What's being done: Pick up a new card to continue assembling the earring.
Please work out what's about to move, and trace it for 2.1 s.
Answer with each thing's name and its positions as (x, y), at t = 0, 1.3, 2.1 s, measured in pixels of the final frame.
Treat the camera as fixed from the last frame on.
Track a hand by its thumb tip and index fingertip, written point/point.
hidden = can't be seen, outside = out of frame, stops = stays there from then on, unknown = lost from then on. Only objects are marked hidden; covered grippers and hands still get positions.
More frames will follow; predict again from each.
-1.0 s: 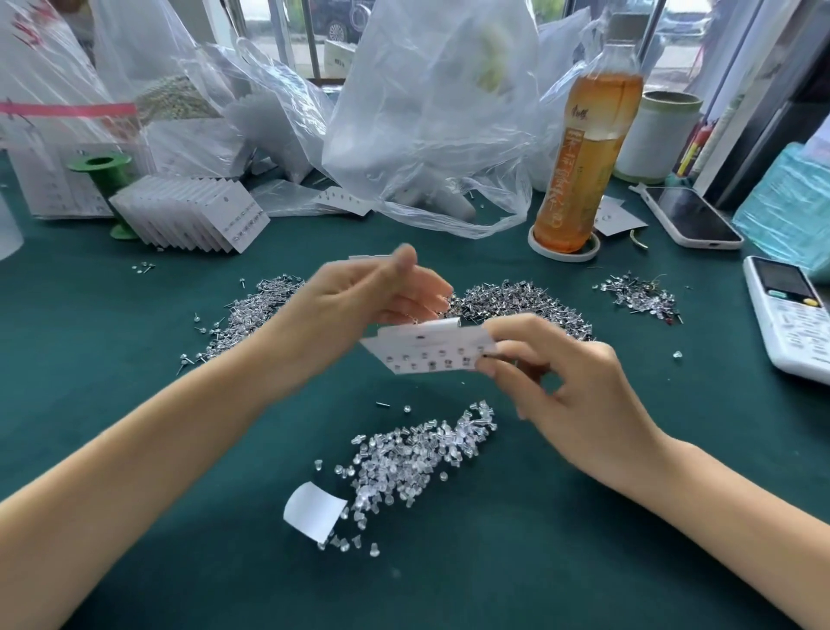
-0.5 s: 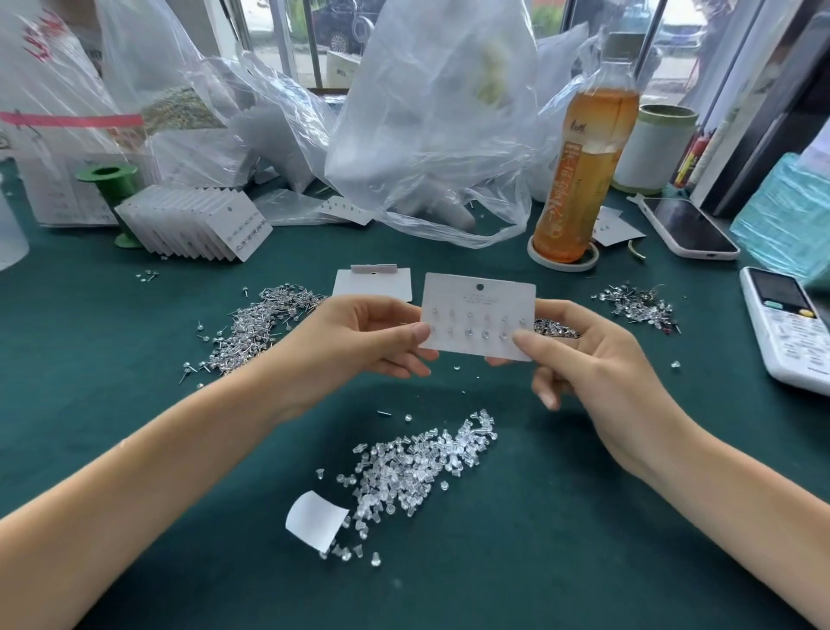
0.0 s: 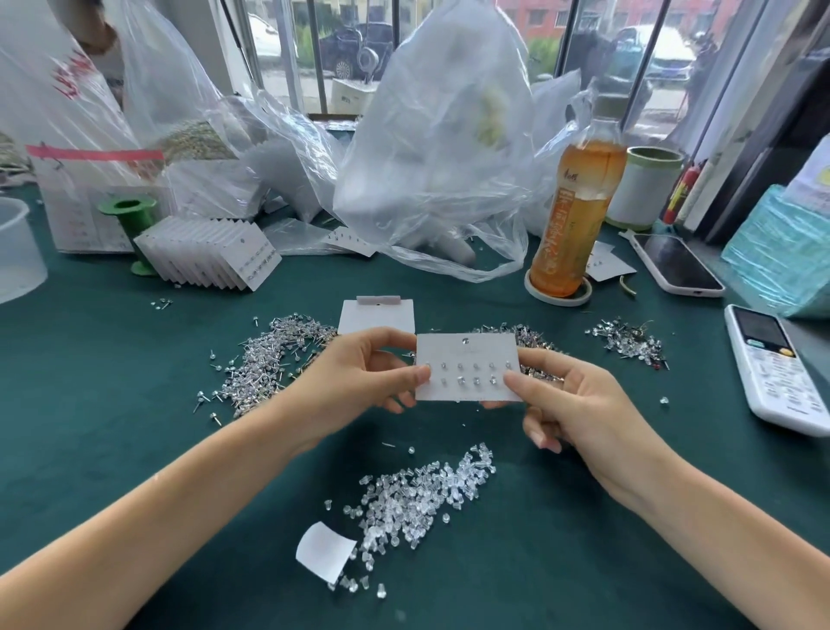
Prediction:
white earring card with studs: (467, 366) (394, 340) (282, 245)
left hand: (431, 375)/(431, 353) (370, 335)/(363, 310) (260, 264)/(253, 264)
right hand: (505, 373)/(491, 353) (429, 330)/(426, 339) (313, 233)/(304, 222)

